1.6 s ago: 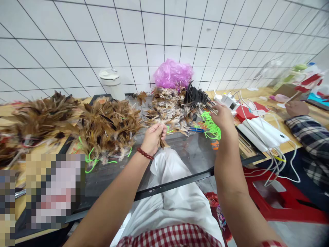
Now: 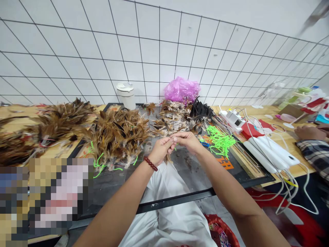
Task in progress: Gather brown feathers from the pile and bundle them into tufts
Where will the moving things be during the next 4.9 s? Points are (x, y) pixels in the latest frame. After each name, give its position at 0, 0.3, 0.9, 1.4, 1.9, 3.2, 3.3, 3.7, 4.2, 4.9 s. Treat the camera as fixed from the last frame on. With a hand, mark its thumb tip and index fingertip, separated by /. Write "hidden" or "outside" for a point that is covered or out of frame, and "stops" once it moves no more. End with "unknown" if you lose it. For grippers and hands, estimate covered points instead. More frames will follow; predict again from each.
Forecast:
brown feather tuft: (168, 155) (169, 156) (163, 145) (174, 149) (166, 147) (163, 144) (163, 143) (173, 144) (171, 144) (166, 144)
neon green string: hidden hidden (171, 140) (178, 145) (171, 143) (170, 137) (169, 139) (171, 141) (175, 143) (166, 135)
left hand: (177, 140)/(175, 146) (177, 140)/(177, 144) (169, 136)/(167, 142) (182, 148)/(178, 155) (172, 136)/(170, 142) (167, 134)/(166, 138) (166, 135)/(166, 140) (172, 148)/(175, 151) (174, 140)/(172, 149) (168, 136)/(167, 140)
right hand: (174, 141)/(171, 138) (174, 137)/(174, 139) (175, 141)/(172, 139) (178, 139)/(176, 142) (174, 143)/(173, 146) (178, 141)/(177, 144) (176, 144)/(176, 147) (177, 140)/(176, 143) (172, 140)/(172, 131) (169, 140)/(173, 142)

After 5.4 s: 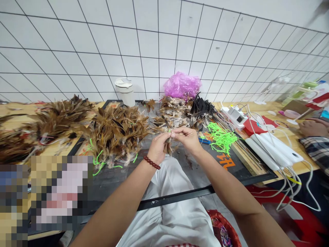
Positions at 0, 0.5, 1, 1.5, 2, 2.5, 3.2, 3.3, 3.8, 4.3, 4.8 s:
brown feather tuft: (169, 144) (167, 137) (167, 142) (172, 144) (173, 143) (172, 143) (171, 143) (170, 143) (169, 140) (170, 141) (167, 140)
neon green string: (170, 136) (163, 127) (165, 131) (171, 136) (169, 135) (167, 134) (166, 133) (165, 134) (163, 133) (168, 137) (166, 133)
left hand: (172, 134)/(172, 134) (168, 130)/(168, 129) (169, 134)/(167, 136) (172, 137)/(172, 141) (173, 137)/(170, 144) (173, 136)/(172, 140) (173, 135)/(172, 138) (172, 136)/(172, 137) (167, 135)/(167, 134) stops
right hand: (171, 135)/(172, 133) (173, 138)/(169, 138) (171, 142)/(167, 139) (176, 137)/(175, 137) (176, 134)/(174, 132) (174, 137)/(174, 136) (172, 137)/(173, 139) (173, 137)/(174, 139) (170, 143)/(170, 137) (173, 139)/(171, 139) (171, 140)/(169, 141)

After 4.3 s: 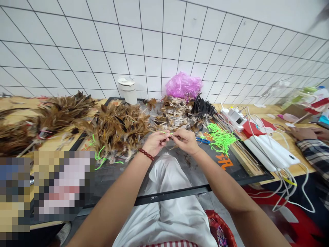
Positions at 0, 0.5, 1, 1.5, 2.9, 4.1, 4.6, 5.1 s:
brown feather tuft: (170, 139) (167, 138) (169, 138) (173, 139) (173, 139) (168, 125) (166, 125) (170, 139)
neon green string: (169, 135) (167, 132) (167, 132) (173, 133) (174, 132) (171, 134) (169, 132) (170, 134)
right hand: (173, 137)/(172, 138) (171, 138)/(170, 139) (175, 133)/(172, 129) (178, 131)/(177, 133) (179, 132)/(177, 131) (175, 132)/(172, 132) (171, 134)/(172, 132) (175, 132)/(176, 135)

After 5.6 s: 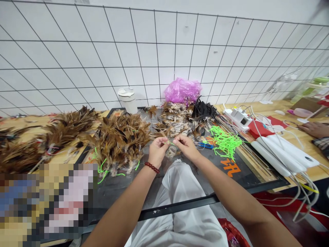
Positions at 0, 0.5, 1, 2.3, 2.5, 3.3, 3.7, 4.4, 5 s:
brown feather tuft: (172, 148) (173, 146) (173, 148) (171, 139) (169, 137) (172, 136) (173, 135) (181, 133) (176, 130)
left hand: (171, 143)/(167, 140) (169, 144)/(171, 142) (170, 145)/(175, 141) (173, 141)/(172, 143) (173, 143)/(169, 142) (173, 143)/(169, 141) (176, 144)/(172, 142) stops
right hand: (173, 140)/(176, 144) (172, 142)/(170, 143) (172, 145)/(172, 146) (174, 141)/(174, 142) (173, 143)/(173, 144) (173, 142)/(176, 141) (175, 138)/(177, 141) (176, 137)/(181, 144) (181, 133)/(180, 136)

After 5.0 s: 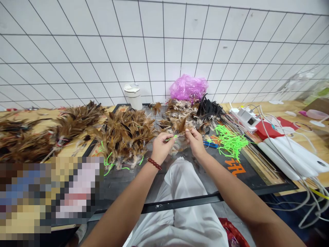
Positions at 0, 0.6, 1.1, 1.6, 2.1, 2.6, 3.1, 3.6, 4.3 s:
brown feather tuft: (180, 128) (130, 117) (135, 125) stops
neon green string: (172, 138) (151, 132) (137, 127) stops
small bunch of brown feathers: hidden hidden hidden (179, 133) (176, 136) (174, 134) (177, 136) (171, 131) (175, 133)
left hand: (177, 138)/(175, 138) (133, 113)/(132, 114) (171, 152)/(172, 149) (178, 135)/(177, 134) (179, 134)/(176, 138) (177, 137)/(175, 140) (179, 142)/(176, 143) (173, 136)/(172, 138) (172, 136)/(172, 139)
right hand: (185, 131)/(184, 134) (188, 130)/(186, 132) (188, 143)/(186, 142) (185, 131)/(186, 133) (187, 139)/(189, 137) (185, 133)/(188, 136) (177, 138)/(179, 139) (187, 146)/(188, 148) (178, 136)/(180, 136)

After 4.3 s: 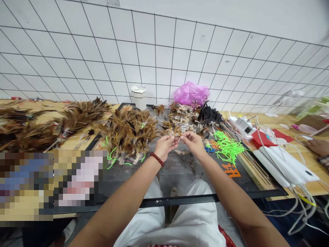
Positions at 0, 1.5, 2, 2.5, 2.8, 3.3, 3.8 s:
small bunch of brown feathers: (177, 133) (178, 138) (180, 137) (181, 138) (177, 137) (169, 129) (177, 134)
left hand: (174, 136)/(173, 139) (178, 140)/(180, 140) (182, 143)/(183, 147) (183, 144)/(183, 146) (178, 140)/(179, 140) (173, 133)/(173, 133) (180, 141)/(179, 143)
right hand: (180, 137)/(181, 137) (177, 146)/(179, 128) (182, 142)/(179, 143) (180, 140)/(181, 142) (177, 146)/(179, 129) (179, 155)/(178, 149) (180, 143)/(179, 144)

